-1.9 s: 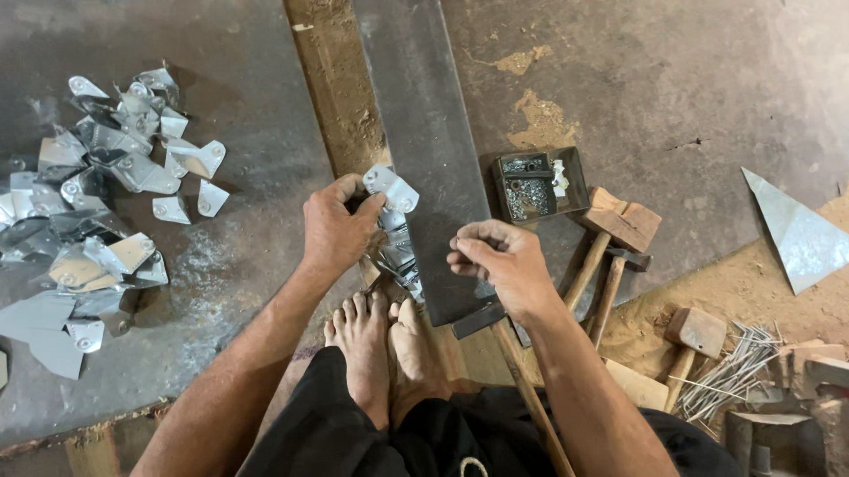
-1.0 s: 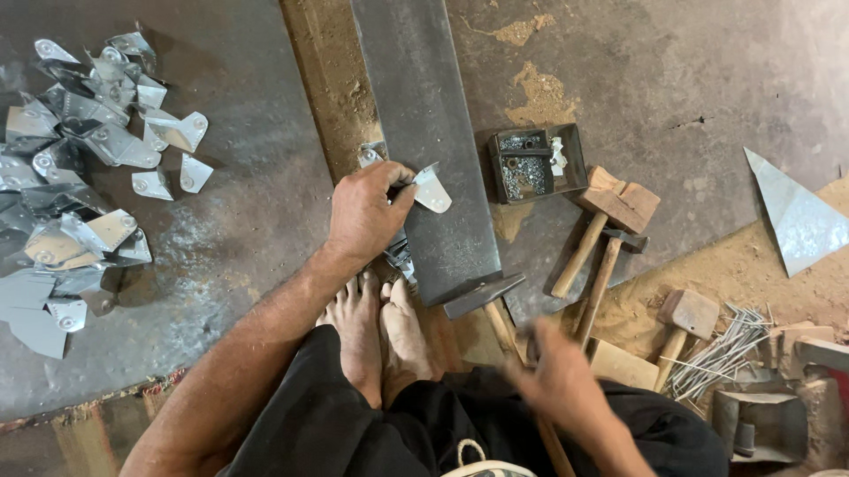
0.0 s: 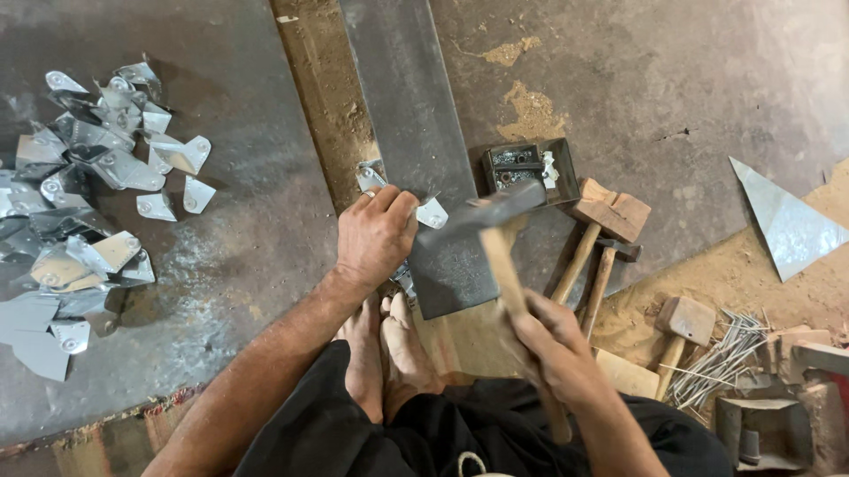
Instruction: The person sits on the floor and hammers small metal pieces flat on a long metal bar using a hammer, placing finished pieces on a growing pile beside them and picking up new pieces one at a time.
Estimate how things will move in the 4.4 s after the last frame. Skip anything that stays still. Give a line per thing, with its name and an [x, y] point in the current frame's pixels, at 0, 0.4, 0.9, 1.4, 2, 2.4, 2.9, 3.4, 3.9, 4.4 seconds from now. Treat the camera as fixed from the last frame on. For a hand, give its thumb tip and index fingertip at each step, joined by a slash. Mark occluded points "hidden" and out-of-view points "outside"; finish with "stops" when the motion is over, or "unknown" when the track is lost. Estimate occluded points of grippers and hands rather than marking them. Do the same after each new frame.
steel hammer with long wooden handle: [504, 268] [537, 303] [497, 338] [497, 338] [497, 338] [497, 340] [505, 275] [501, 276] [528, 263] [491, 307]
bent metal corner piece: [428, 212] [430, 211] [338, 188] [245, 163] stops
bent metal corner piece: hidden hidden hidden [322, 222] [405, 194] [421, 213] [426, 217] [423, 220] [424, 218] [405, 209]
left hand: [412, 212]/[411, 209] [415, 209]/[412, 207] [335, 239]/[349, 229] [326, 223]/[318, 199] [396, 186]/[389, 177] [412, 208]/[405, 200] [416, 218]/[413, 206] [413, 219]/[411, 208] [409, 216]/[409, 207] [400, 210]/[409, 197]
right hand: [510, 307]/[500, 309] [499, 295]/[498, 289] [528, 339]/[520, 328] [528, 295]/[516, 292] [458, 215]/[461, 219] [496, 390]/[520, 368] [512, 317]/[515, 305] [505, 307]/[515, 286] [528, 303]/[530, 299] [498, 349]/[497, 356]

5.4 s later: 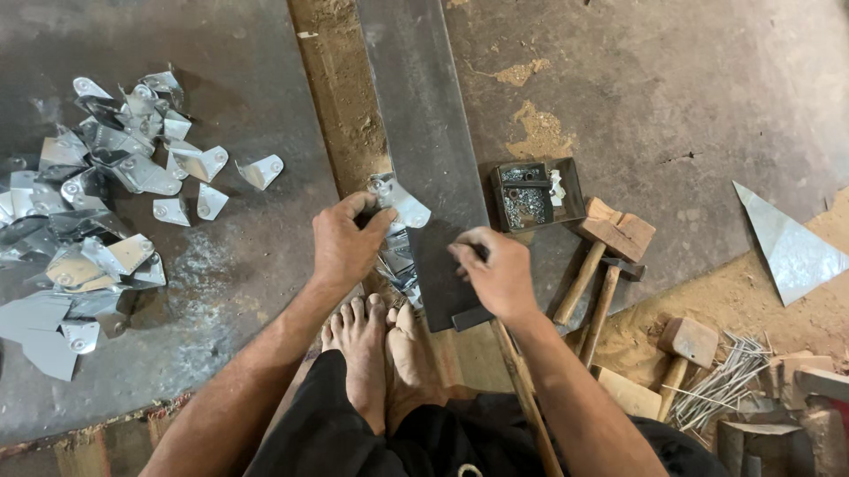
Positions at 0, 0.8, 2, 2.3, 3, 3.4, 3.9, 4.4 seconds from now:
steel hammer with long wooden handle: [509, 352] [513, 346] [512, 300] [637, 370] [505, 350] stops
bent metal corner piece: [402, 203] [437, 231] [438, 235] [439, 235] [215, 203] stops
bent metal corner piece: hidden hidden hidden hidden hidden [370, 165] [374, 170] [412, 200]
left hand: [393, 208]/[383, 207] [428, 230]/[422, 224] [424, 231]/[422, 228] [427, 235]/[425, 231] [348, 180]/[331, 156] [377, 165]/[374, 158] [381, 169]/[371, 147] [413, 193]/[397, 186]
right hand: [451, 242]/[454, 240] [520, 395]/[537, 379] [514, 346]/[511, 349] [603, 364]/[576, 356] [555, 347]/[545, 335] [541, 354]/[537, 357] [506, 299]/[506, 295] [437, 223]/[450, 224]

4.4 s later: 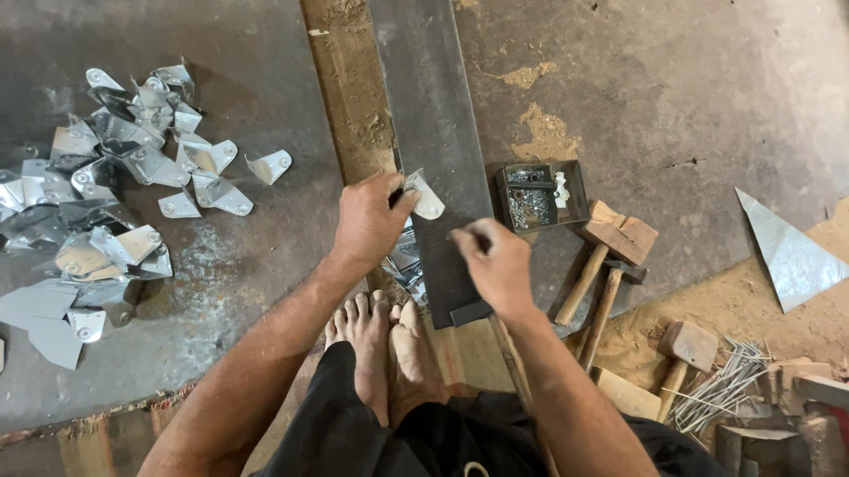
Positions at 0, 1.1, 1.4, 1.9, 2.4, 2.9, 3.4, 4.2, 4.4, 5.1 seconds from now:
steel hammer with long wooden handle: [508, 351] [513, 288] [508, 283] [493, 278] [487, 271] [623, 360] [512, 355] [512, 355] [512, 355] [519, 341]
bent metal corner piece: [422, 196] [446, 231] [447, 232] [446, 231] [445, 230] [448, 231] [439, 221] [424, 204] [425, 200] [446, 231]
left hand: [422, 189]/[407, 182] [433, 229]/[429, 225] [432, 224]/[428, 225] [431, 228]/[429, 228] [432, 228]/[431, 225] [432, 229]/[427, 232] [437, 215]/[450, 209] [418, 198]/[408, 190] [421, 194]/[409, 190] [438, 227]/[431, 221]
right hand: [446, 219]/[459, 220] [511, 316]/[522, 305] [512, 315]/[521, 310] [507, 313]/[518, 304] [505, 311]/[516, 306] [557, 330]/[549, 327] [536, 354]/[527, 345] [444, 234]/[452, 229] [443, 232]/[448, 227] [528, 386]/[537, 372]

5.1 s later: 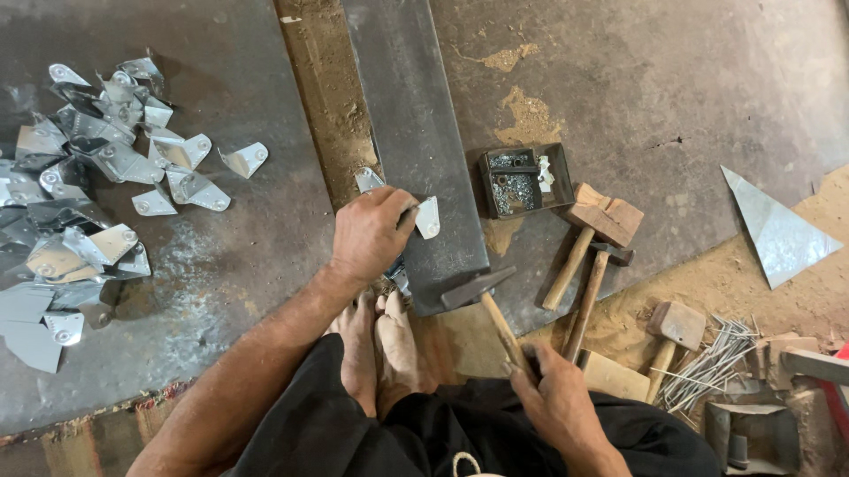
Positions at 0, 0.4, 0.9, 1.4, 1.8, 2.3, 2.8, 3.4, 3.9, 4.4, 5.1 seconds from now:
steel hammer with long wooden handle: [501, 325] [507, 280] [495, 274] [469, 260] [580, 263] [468, 300] stops
bent metal corner piece: [424, 216] [425, 219] [425, 219] [424, 221] [424, 217] [298, 171] [191, 151] stops
bent metal corner piece: hidden hidden hidden hidden hidden hidden hidden [335, 141] [397, 157] [404, 164] [383, 160]
left hand: [416, 212]/[408, 206] [410, 214]/[410, 209] [410, 218]/[412, 210] [413, 219]/[413, 211] [408, 215]/[405, 215] [293, 157]/[280, 143] [231, 146]/[206, 117] [335, 127]/[337, 128] [397, 189]/[401, 178] [399, 149]/[397, 143] [374, 161]/[365, 159]
right hand: [513, 369]/[522, 354] [512, 313]/[514, 299] [491, 304]/[499, 293] [486, 301]/[496, 295] [555, 299]/[551, 314] [482, 323]/[483, 339] [506, 186]/[483, 160] [521, 158]/[515, 152] [541, 150]/[535, 160] [491, 166]/[492, 163] [411, 199]/[416, 193]

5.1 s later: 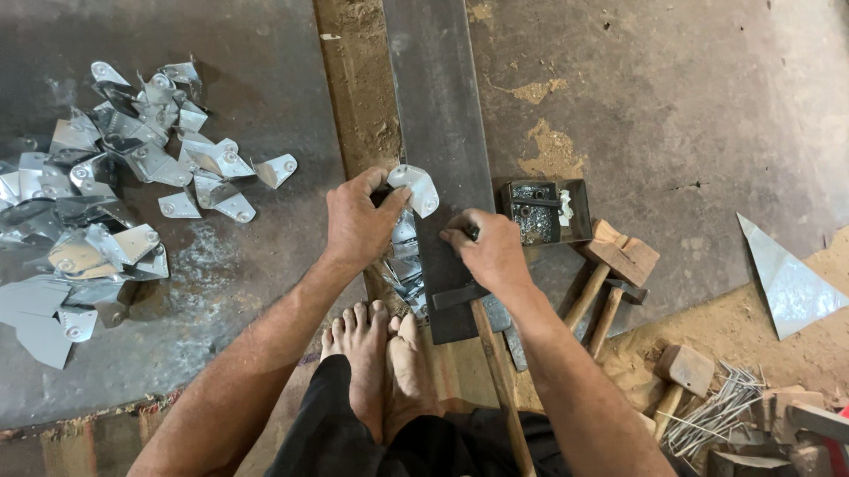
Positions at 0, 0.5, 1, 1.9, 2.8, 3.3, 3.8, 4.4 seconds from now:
steel hammer with long wooden handle: [487, 344] [487, 344] [503, 324] [486, 278] [492, 353] [502, 366] stops
bent metal corner piece: [414, 188] [436, 216] [440, 228] [440, 229] [434, 235] [432, 224] [431, 204] [442, 234]
left hand: [405, 188]/[396, 185] [426, 213]/[420, 205] [428, 226]/[427, 216] [425, 228]/[427, 221] [421, 220]/[432, 220] [423, 221]/[413, 216] [422, 207]/[407, 202] [433, 230]/[424, 224]
right hand: [439, 229]/[444, 223] [511, 310]/[522, 327] [518, 367]/[512, 388] [507, 332]/[525, 342] [514, 401]/[517, 380] [517, 307]/[515, 311] [431, 244]/[451, 240] [502, 397]/[522, 385]

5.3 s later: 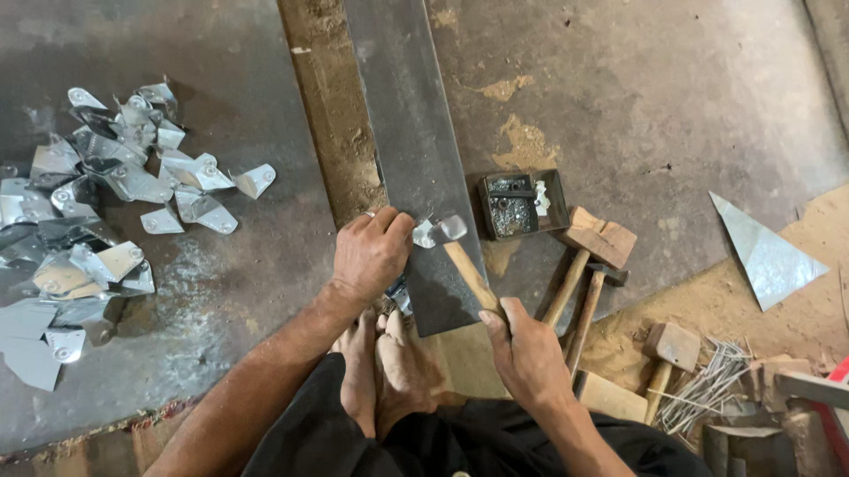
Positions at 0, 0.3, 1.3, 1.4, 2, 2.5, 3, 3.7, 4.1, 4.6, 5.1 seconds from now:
steel hammer with long wooden handle: [470, 274] [464, 270] [489, 292] [515, 281] [487, 338] [491, 356] stops
bent metal corner piece: [423, 235] [422, 234] [422, 235] [423, 235] [278, 193] [232, 222] [232, 222] hidden hidden hidden hidden
bent metal corner piece: hidden hidden hidden hidden hidden hidden hidden hidden hidden [332, 242] [347, 234]
left hand: [408, 231]/[405, 228] [406, 232]/[406, 229] [402, 233]/[399, 235] [406, 231]/[399, 235] [265, 188]/[253, 186] [366, 241]/[367, 216] [358, 231]/[355, 216] [288, 230]/[286, 183] [243, 204]/[235, 177] [346, 243]/[342, 228] [345, 230]/[342, 230]
right hand: [486, 317]/[494, 315] [485, 316]/[498, 309] [492, 329]/[490, 333] [520, 327]/[519, 325] [504, 372]/[498, 377] [535, 366]/[529, 354] [525, 361]/[519, 353] stops

